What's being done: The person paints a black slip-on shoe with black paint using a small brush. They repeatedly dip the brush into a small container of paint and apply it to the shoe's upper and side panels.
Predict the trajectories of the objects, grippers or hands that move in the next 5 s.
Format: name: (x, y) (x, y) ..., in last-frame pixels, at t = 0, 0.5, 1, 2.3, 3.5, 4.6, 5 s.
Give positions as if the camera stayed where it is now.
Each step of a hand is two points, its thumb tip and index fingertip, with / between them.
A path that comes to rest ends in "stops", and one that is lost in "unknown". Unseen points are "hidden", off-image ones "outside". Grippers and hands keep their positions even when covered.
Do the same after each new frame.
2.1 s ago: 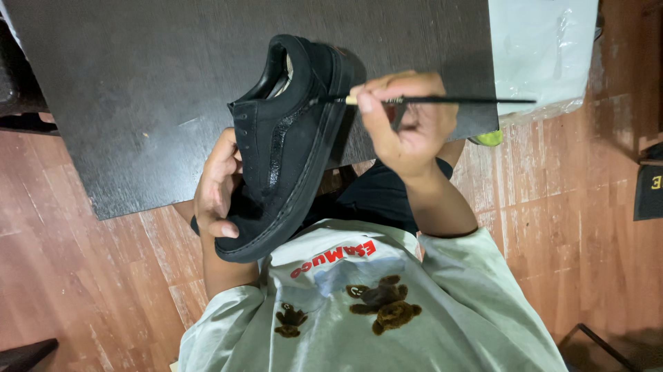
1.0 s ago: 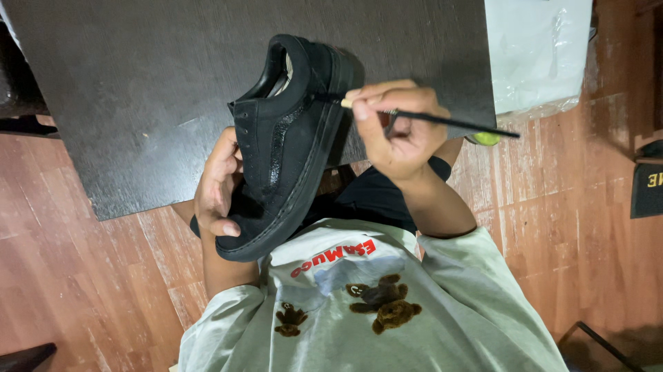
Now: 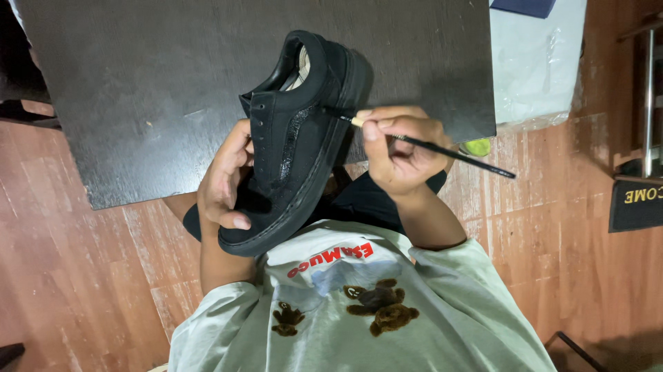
thin black paintbrush: (416, 142) (402, 141) (406, 161) (394, 182) (396, 178) (425, 168) (409, 148)
right hand: (370, 119)/(386, 126) (354, 124)/(370, 129) (353, 141)/(367, 142) (343, 153)/(356, 159) (344, 150)/(359, 155) (373, 160)/(380, 159) (361, 141)/(372, 142)

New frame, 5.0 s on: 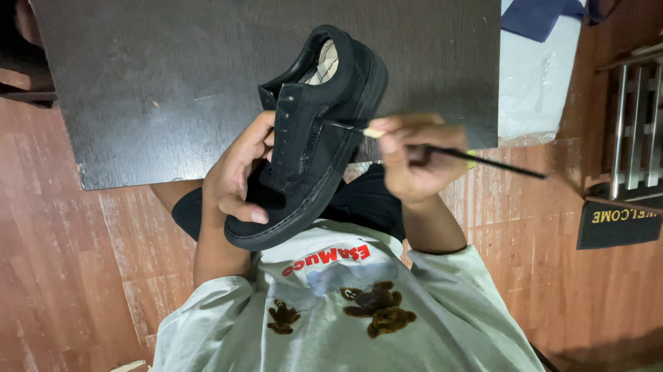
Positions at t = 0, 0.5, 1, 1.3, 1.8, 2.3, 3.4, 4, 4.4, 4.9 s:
black canvas shoe: (310, 139) (310, 136) (298, 145) (303, 150) (302, 148) (294, 148) (293, 85) (280, 73) (277, 65) (275, 61)
thin black paintbrush: (433, 149) (434, 114) (427, 159) (431, 175) (449, 147) (497, 70) outside outside outside outside
left hand: (265, 216)/(300, 125) (262, 213)/(297, 121) (268, 219)/(307, 131) (285, 229)/(315, 143) (281, 227)/(312, 145) (256, 217)/(296, 127) (285, 19)/(313, 43) (241, 30)/(290, 36) (243, 35)/(283, 48) (243, 39)/(289, 41)
right hand: (387, 138)/(394, 141) (389, 104)/(404, 105) (374, 156)/(375, 160) (373, 175)/(383, 173) (387, 136)/(398, 136) (472, 51)/(484, 65) outside outside outside outside

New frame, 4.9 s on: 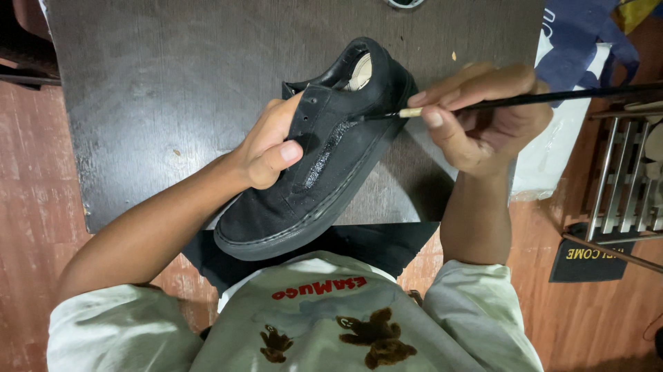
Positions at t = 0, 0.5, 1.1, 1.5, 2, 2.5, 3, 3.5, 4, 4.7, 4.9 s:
thin black paintbrush: (506, 102) (510, 99) (509, 96) (522, 88) (506, 97) (533, 97) (513, 85) (533, 95) (535, 93) (504, 108) (500, 124)
right hand: (425, 102)/(446, 104) (421, 99)/(443, 106) (421, 100)/(442, 99) (439, 88)/(464, 90) (419, 108)/(443, 101) (435, 101)/(458, 102) (427, 91)/(449, 90) (432, 105)/(460, 103) (437, 94)/(460, 96) (422, 103)/(428, 107) (402, 124)/(417, 120)

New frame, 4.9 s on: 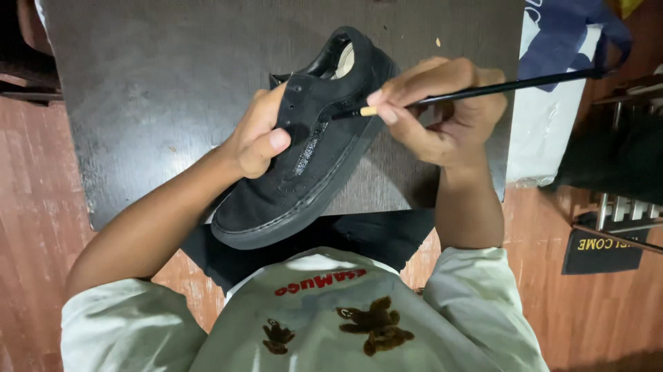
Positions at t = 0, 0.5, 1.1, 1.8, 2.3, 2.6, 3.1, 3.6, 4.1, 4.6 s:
black canvas shoe: (308, 141) (306, 143) (309, 143) (308, 145) (308, 147) (307, 150) (266, 115) (261, 108) (266, 114) (268, 117)
thin black paintbrush: (469, 93) (483, 56) (511, 46) (490, 40) outside outside outside outside outside (465, 63)
left hand: (287, 129)/(319, 109) (288, 131)/(313, 117) (289, 132)/(312, 117) (289, 131)/(318, 114) (288, 130)/(316, 116) (299, 97)/(327, 106) (237, 67)/(266, 43) (214, 56)/(266, 32) (231, 69)/(277, 55) (230, 71)/(280, 74)
right hand: (378, 101)/(392, 96) (405, 66)/(425, 61) (424, 62)/(440, 55) (431, 51)/(454, 45) outside/(442, 32) outside/(437, 23) outside/(441, 18) outside outside (417, 56)/(430, 57)

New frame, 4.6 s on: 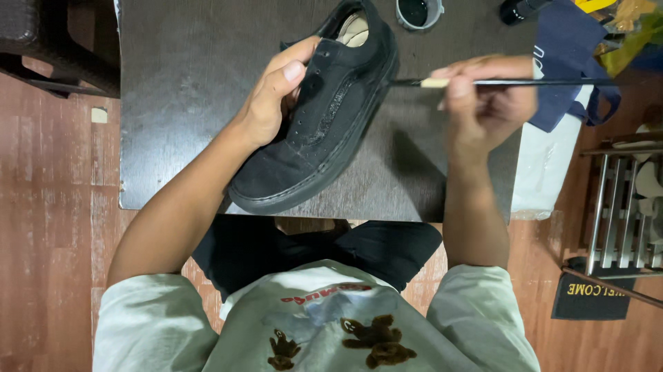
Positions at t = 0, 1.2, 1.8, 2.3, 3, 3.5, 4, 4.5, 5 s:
thin black paintbrush: (499, 82) (458, 94) (475, 87) (465, 81) (460, 86) (458, 88) (468, 86) (473, 79) (479, 78)
left hand: (303, 65)/(334, 77) (303, 70)/(336, 79) (299, 76)/(339, 84) stops
right hand: (458, 73)/(468, 76) (399, 92)/(413, 89) (437, 93)/(466, 90) (416, 97)/(456, 87) (403, 87)/(430, 83) (401, 89)/(427, 86) (408, 82)/(431, 81) (411, 78)/(437, 77) (424, 72)/(447, 73)

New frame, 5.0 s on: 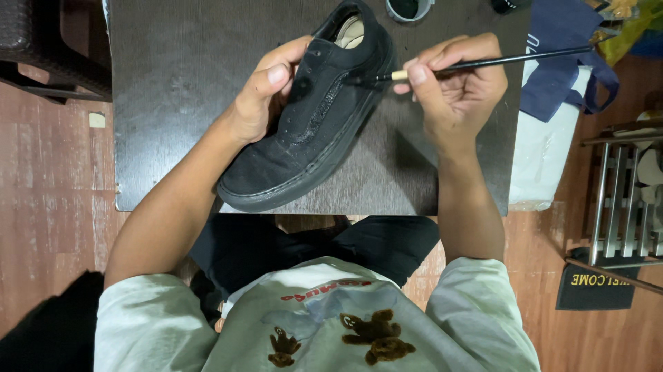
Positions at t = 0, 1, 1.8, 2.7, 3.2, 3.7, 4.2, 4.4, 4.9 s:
thin black paintbrush: (469, 65) (452, 76) (471, 11) (474, 6) (493, 5) (441, 94) (437, 87) stops
right hand: (414, 61)/(437, 62) (395, 72)/(418, 73) (436, 1)/(449, 12) (439, 0)/(451, 26) outside/(457, 7) (383, 102)/(404, 98) (379, 95)/(400, 93) (370, 102)/(389, 99) (371, 100)/(389, 97)

